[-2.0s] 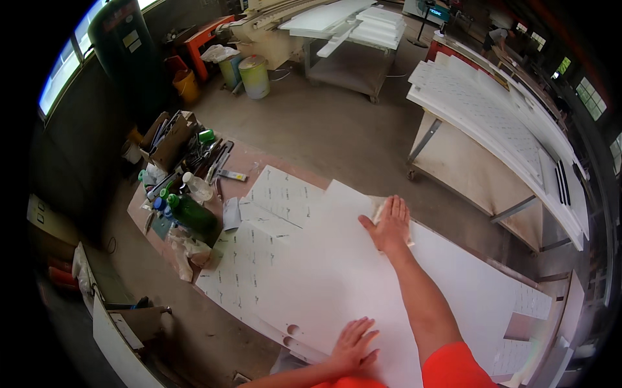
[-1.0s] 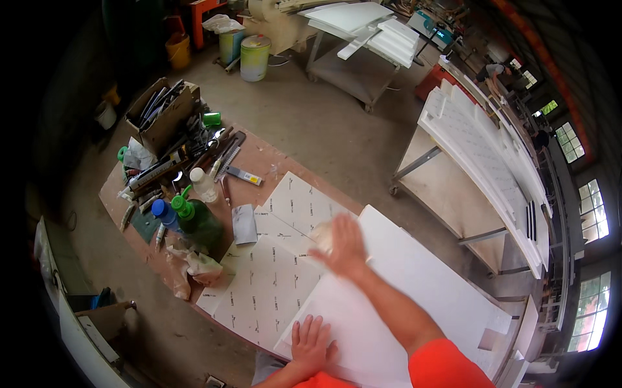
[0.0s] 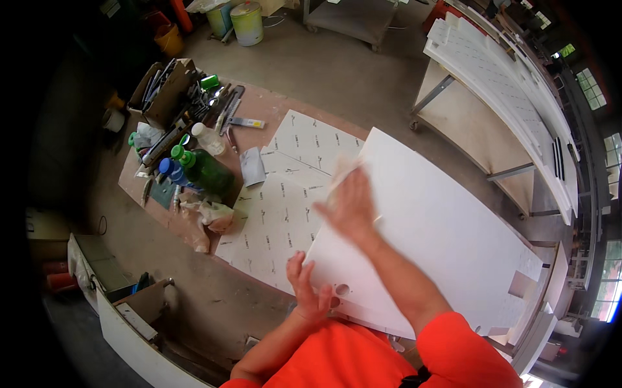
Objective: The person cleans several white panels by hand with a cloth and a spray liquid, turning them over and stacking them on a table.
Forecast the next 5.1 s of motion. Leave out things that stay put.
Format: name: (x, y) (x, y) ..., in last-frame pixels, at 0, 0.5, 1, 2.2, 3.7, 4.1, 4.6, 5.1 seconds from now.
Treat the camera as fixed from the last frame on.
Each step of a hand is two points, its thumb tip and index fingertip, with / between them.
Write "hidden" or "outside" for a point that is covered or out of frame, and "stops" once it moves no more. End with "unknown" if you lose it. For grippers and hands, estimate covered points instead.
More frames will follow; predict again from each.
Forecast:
beige cleaning cloth: (346, 177) (325, 195) (303, 242) (330, 271) (487, 308) (473, 322) (456, 354) (535, 356)
white panel with hinge holes and printed back: (423, 238) (423, 238) (423, 238) (423, 238) (440, 254) (430, 248) (422, 269) (444, 305)
left hand: (327, 285)/(311, 262) (257, 306)/(239, 289) (259, 294)/(244, 276) (312, 230)/(301, 211) (306, 214)/(292, 215) (291, 201)/(277, 206) (269, 218)/(268, 218) (197, 219)/(253, 221)
right hand: (319, 208)/(350, 178) (290, 232)/(318, 191) (282, 264)/(302, 225) (323, 289)/(355, 262) (481, 309)/(493, 313) (472, 319)/(479, 326) (463, 348)/(456, 351) (541, 355)/(538, 356)

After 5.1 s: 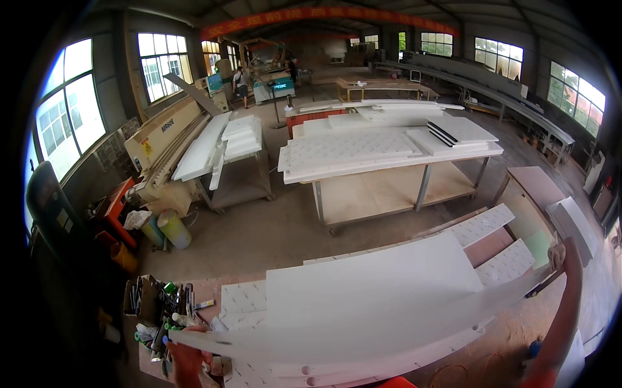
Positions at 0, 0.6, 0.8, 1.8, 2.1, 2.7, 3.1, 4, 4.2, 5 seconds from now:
beige cleaning cloth: (556, 255) (479, 215) (463, 234) (259, 285) (255, 325) outside (421, 352) (473, 302) (454, 253) (486, 333)
white panel with hinge holes and printed back: (374, 332) (379, 298) (380, 306) (341, 322) (337, 318) (340, 326) (364, 330) (400, 314) stops
left hand: (177, 329)/(204, 333) (236, 296)/(243, 301) (241, 311)/(248, 320) (271, 344)/(268, 345) (257, 359)/(266, 358) (240, 378)/(270, 383) (265, 360)/(262, 354) (343, 336)/(332, 317) (346, 335)/(334, 316) (272, 319)/(258, 316)
right hand: (559, 248)/(558, 251) (489, 203)/(486, 213) (475, 221)/(477, 230) (255, 302)/(258, 285) (259, 323)/(258, 313) outside/(296, 387) (405, 368)/(423, 352) (465, 311)/(480, 297) (448, 262)/(461, 250) (482, 330)/(478, 336)

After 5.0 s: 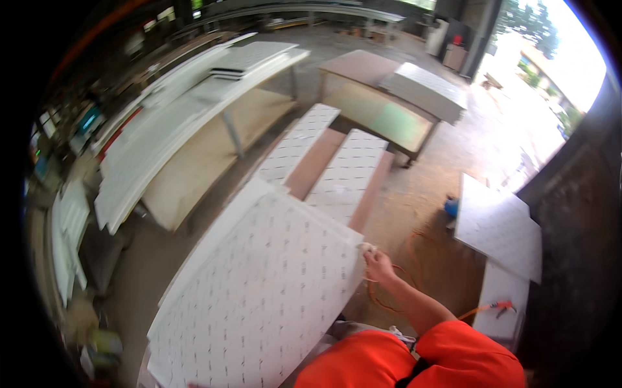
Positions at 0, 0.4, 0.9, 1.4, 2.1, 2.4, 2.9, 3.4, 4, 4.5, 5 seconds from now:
beige cleaning cloth: (367, 252) (388, 263) (511, 316) (550, 338) (570, 285) (482, 291) (489, 285) (501, 276) (503, 275) (444, 265) (419, 296)
white panel with hinge holes and printed back: (262, 296) (297, 285) (427, 279) (513, 292) (522, 240) (500, 224) (497, 224) (504, 226) (505, 226) (502, 222) (502, 222)
left hand: (187, 373)/(180, 379) (187, 326)/(181, 331) (242, 246)/(237, 251) (406, 247)/(389, 252) (448, 194)/(443, 196) (453, 163)/(449, 173) (445, 177)/(441, 185) (448, 199)/(448, 210) (451, 202)/(451, 213) (443, 254)/(434, 249) (405, 298)/(400, 294)
right hand: (361, 253)/(362, 259) (388, 254)/(382, 262) (519, 310)/(513, 310) (557, 331)/(551, 333) (565, 278)/(565, 282) (487, 284)/(484, 288) (494, 280)/(490, 284) (501, 269)/(499, 277) (500, 268)/(499, 274) (451, 273)/(447, 275) (420, 296)/(410, 295)

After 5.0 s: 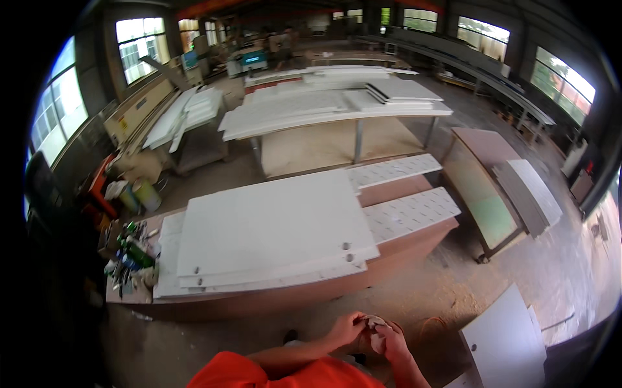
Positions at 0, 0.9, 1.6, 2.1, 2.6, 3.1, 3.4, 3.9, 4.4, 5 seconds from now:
beige cleaning cloth: (375, 332) (165, 261) (132, 237) (132, 242) (143, 238) (186, 260) (188, 208) (185, 218) (187, 201) (224, 190)
left hand: (364, 322)/(365, 319) (131, 275)/(134, 275) (129, 243)/(126, 243) (130, 244)/(128, 244) (130, 245)/(128, 244) (160, 275)/(156, 267) (189, 288)/(190, 287) stops
right hand: (375, 331)/(370, 323) (161, 251)/(161, 255) (134, 233)/(133, 235) (134, 232)/(133, 237) (145, 224)/(143, 228) (183, 278)/(186, 257) (182, 224)/(190, 207) (181, 236)/(188, 216) (182, 214)/(193, 198) (221, 198)/(233, 185)

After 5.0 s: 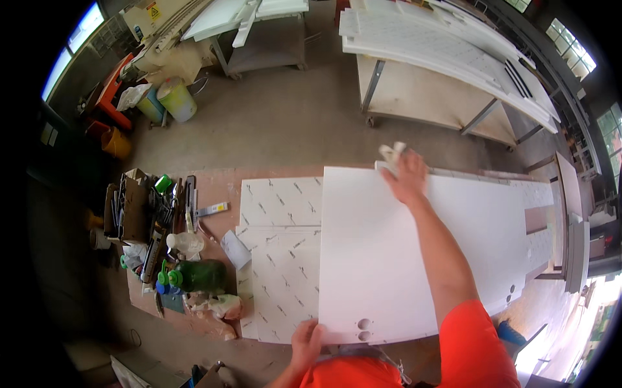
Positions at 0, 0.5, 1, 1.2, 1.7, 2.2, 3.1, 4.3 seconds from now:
beige cleaning cloth: (392, 157) (327, 320) (350, 305) (469, 302) (459, 286) (508, 278) (492, 177) (516, 185)
left hand: (319, 326)/(319, 322) (274, 319)/(280, 317) (273, 313)/(278, 311) (279, 306)/(284, 302) (359, 292)/(357, 275) (352, 292)/(347, 274) (407, 282)/(397, 262) (407, 280)/(400, 259)
right hand: (388, 172)/(408, 154) (322, 343)/(339, 312) (332, 331)/(356, 303) (430, 306)/(462, 299) (433, 304)/(461, 287) (492, 283)/(509, 279) (479, 187)/(492, 173) (506, 192)/(519, 189)

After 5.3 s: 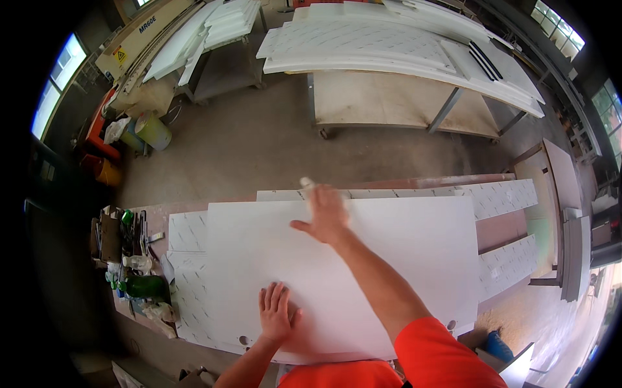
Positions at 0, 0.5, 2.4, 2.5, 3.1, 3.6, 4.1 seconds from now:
beige cleaning cloth: (313, 190) (276, 203) outside outside outside (367, 385) outside
white panel with hinge holes: (350, 272) (350, 272) (354, 286) (350, 288) (338, 291) (331, 297) (330, 295)
left hand: (300, 309)/(288, 291) (297, 306)/(287, 291) (221, 217)/(219, 219) (228, 209)/(225, 209) (312, 343)/(316, 325) (292, 348)/(290, 330) (299, 352)/(294, 337)
right hand: (297, 222)/(320, 186) (256, 245)/(274, 202) (424, 373)/(420, 376) (411, 382)/(405, 385) outside (364, 385)/(370, 377) (426, 387)/(427, 380)

